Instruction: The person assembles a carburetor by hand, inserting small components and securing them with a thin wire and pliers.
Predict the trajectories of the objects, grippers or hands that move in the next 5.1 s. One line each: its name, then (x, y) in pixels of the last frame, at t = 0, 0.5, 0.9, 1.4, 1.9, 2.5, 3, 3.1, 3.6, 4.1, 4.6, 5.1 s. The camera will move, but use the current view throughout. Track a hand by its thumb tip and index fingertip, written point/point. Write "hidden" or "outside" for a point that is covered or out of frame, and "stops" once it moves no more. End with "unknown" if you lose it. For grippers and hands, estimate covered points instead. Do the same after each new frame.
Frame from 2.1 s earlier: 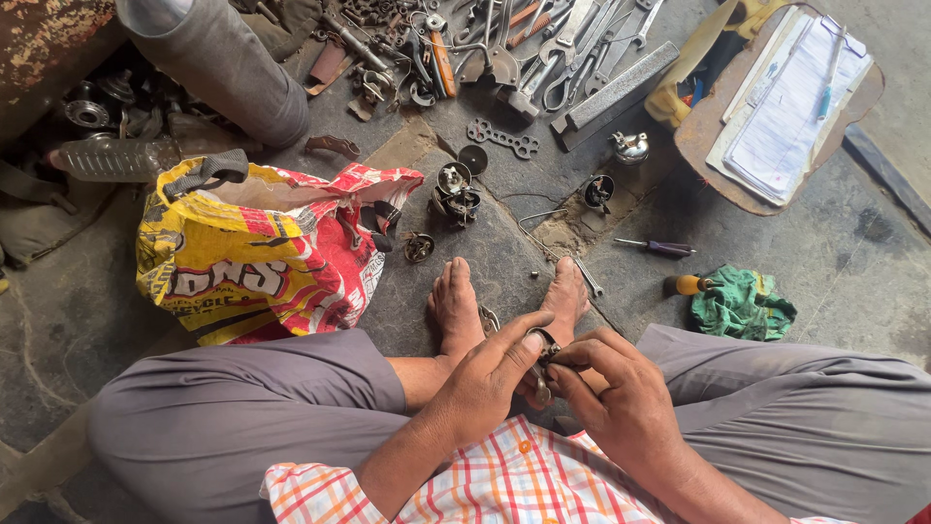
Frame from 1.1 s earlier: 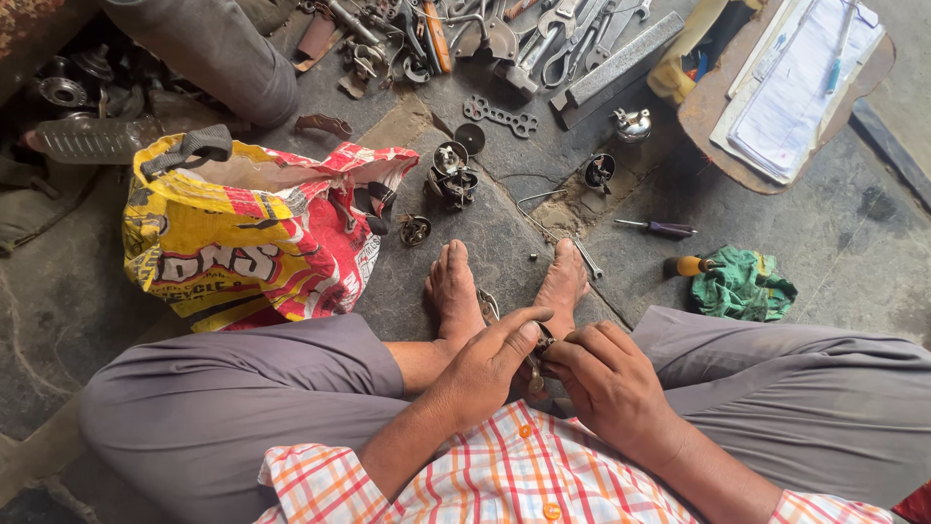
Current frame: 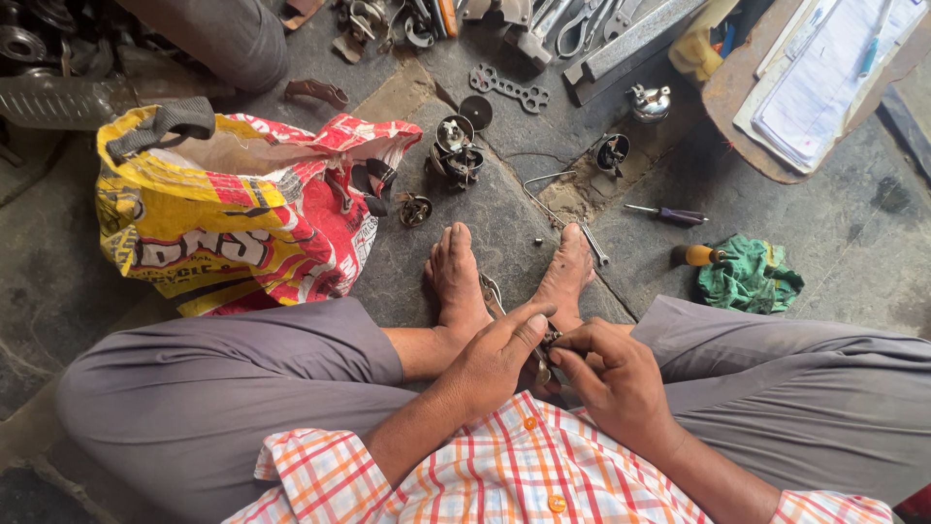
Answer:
left hand: (539, 321)/(554, 311) (541, 324)/(564, 311) (543, 320)/(564, 309) (541, 314)/(571, 303) (548, 317)/(571, 306) (549, 319)/(570, 309) (547, 314)/(570, 303) (546, 313)/(572, 303) (546, 319)/(573, 308) (550, 317)/(574, 304) stops
right hand: (557, 360)/(561, 351) (564, 361)/(565, 347) (563, 360)/(565, 347) (570, 349)/(574, 338) (567, 353)/(572, 342) (569, 372)/(558, 339) (572, 361)/(569, 340) (574, 356)/(575, 337) (570, 358)/(571, 341) (573, 348)/(575, 337) (567, 365)/(559, 341) (572, 370)/(564, 339)

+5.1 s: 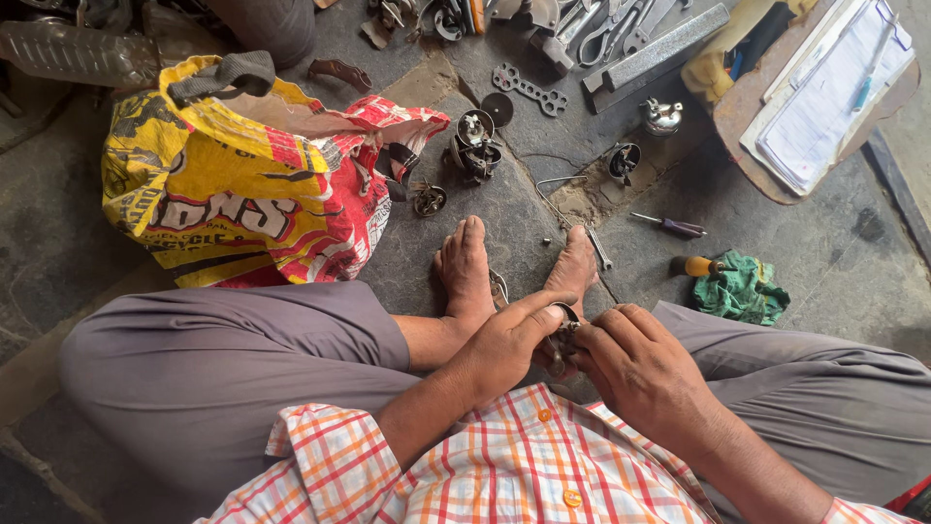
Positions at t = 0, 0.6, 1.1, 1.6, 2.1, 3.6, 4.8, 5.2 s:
round metal bell-like mechanism with lever: (564, 333) (563, 333) (560, 336) (558, 336) (550, 331) (542, 332) (545, 339) (549, 332)
left hand: (556, 313)/(578, 300) (549, 309)/(582, 303) (544, 311)/(581, 300) (540, 311)/(580, 305) (537, 303)/(563, 299) (537, 305)/(548, 305) (541, 309)/(550, 307) (573, 366)/(564, 311)
right hand: (581, 366)/(576, 335) (596, 357)/(599, 343) (593, 352)/(592, 352) (583, 356)/(588, 341) (564, 351)/(571, 338) (554, 350)/(554, 323) (558, 355)/(560, 333) (572, 363)/(572, 333)

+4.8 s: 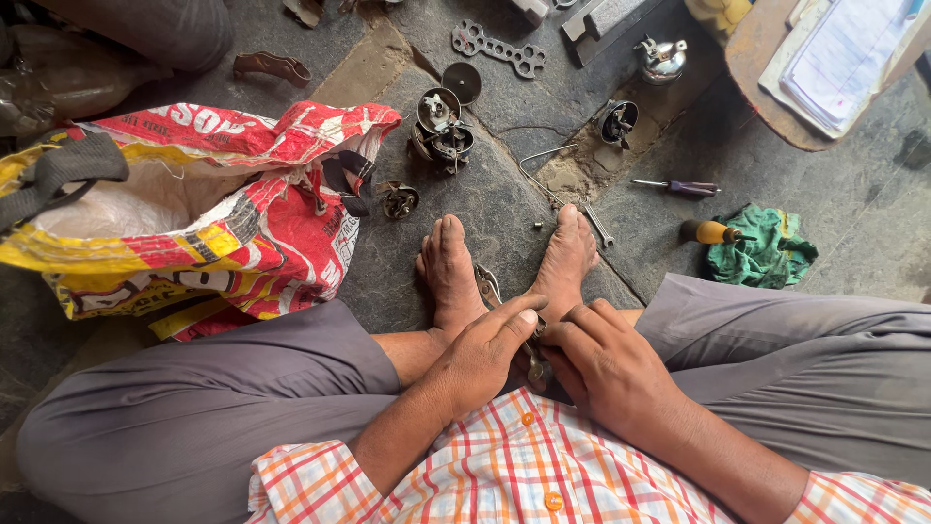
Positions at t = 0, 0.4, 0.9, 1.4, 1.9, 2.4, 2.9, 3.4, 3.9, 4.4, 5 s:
round metal bell-like mechanism with lever: (535, 345) (537, 343) (552, 353) (559, 368) (558, 371) (560, 372) (523, 350) (486, 359) (476, 354) stops
left hand: (529, 314)/(542, 302) (562, 381)/(553, 313) (571, 423)/(566, 315) (578, 437)/(567, 328) (572, 437)/(563, 325) (577, 441)/(570, 327) (544, 419)/(526, 295) (529, 442)/(469, 301) (519, 436)/(460, 298) (522, 430)/(466, 300) (531, 428)/(463, 294)
right hand: (549, 363)/(549, 342) (564, 373)/(560, 344) (577, 390)/(562, 363) (575, 409)/(570, 379) (575, 404)/(571, 386) (582, 402)/(575, 385) (545, 376)/(541, 357) (508, 371)/(509, 361) (501, 379)/(499, 366) (502, 378)/(497, 365) (510, 373)/(501, 359)

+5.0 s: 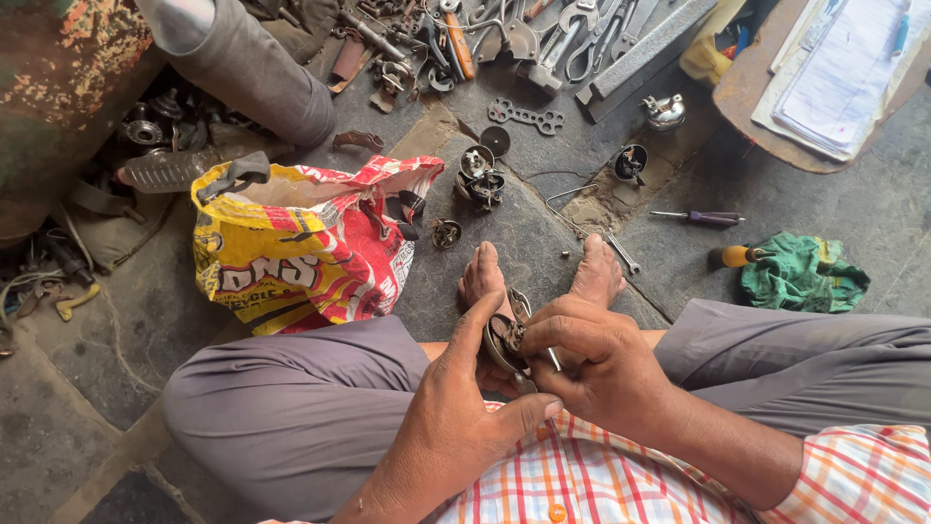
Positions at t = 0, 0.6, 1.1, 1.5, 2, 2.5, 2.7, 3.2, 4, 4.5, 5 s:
round metal bell-like mechanism with lever: (506, 344) (509, 348) (517, 361) (515, 367) (510, 366) (513, 382) (517, 387) (512, 386) (514, 391) (518, 393) (520, 398)
left hand: (551, 407)/(496, 292) (553, 416)/(501, 304) (552, 422)/(519, 319) (550, 429)/(519, 322) (514, 372)/(519, 335) (509, 372)/(520, 360) (505, 366)/(520, 359) (500, 376)/(510, 361) (503, 382)/(515, 364) (506, 384)/(519, 368) (509, 388)/(519, 374)
right hand: (538, 367)/(528, 349) (536, 373)/(531, 354) (543, 386)/(535, 364) (544, 399)/(532, 368) (538, 397)/(531, 371) (542, 414)/(535, 388) (546, 419)/(536, 392) (548, 417)/(536, 387) (542, 410)/(537, 389) (546, 413)/(546, 394) (552, 415)/(552, 405)

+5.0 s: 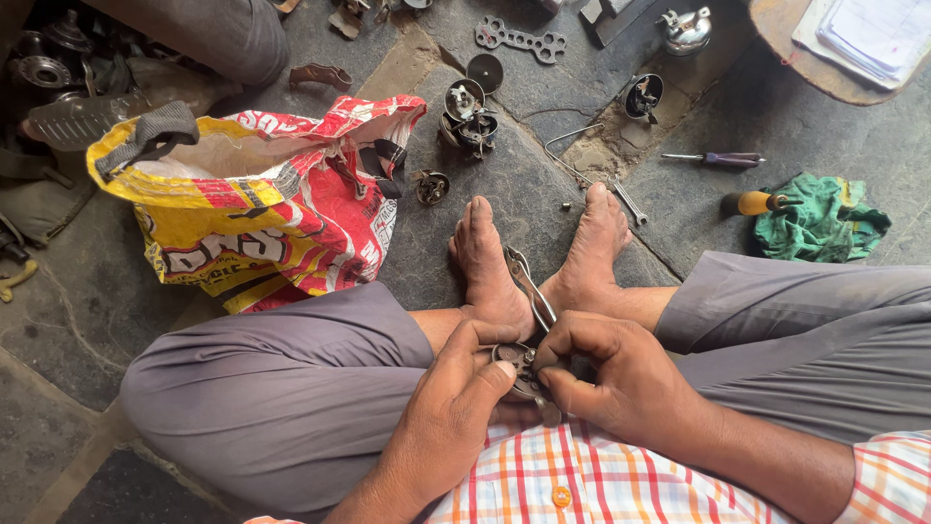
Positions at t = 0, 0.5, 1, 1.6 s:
left hand: (506, 363)/(515, 345) (509, 373)/(516, 343) (554, 430)/(518, 325) (545, 434)/(526, 331)

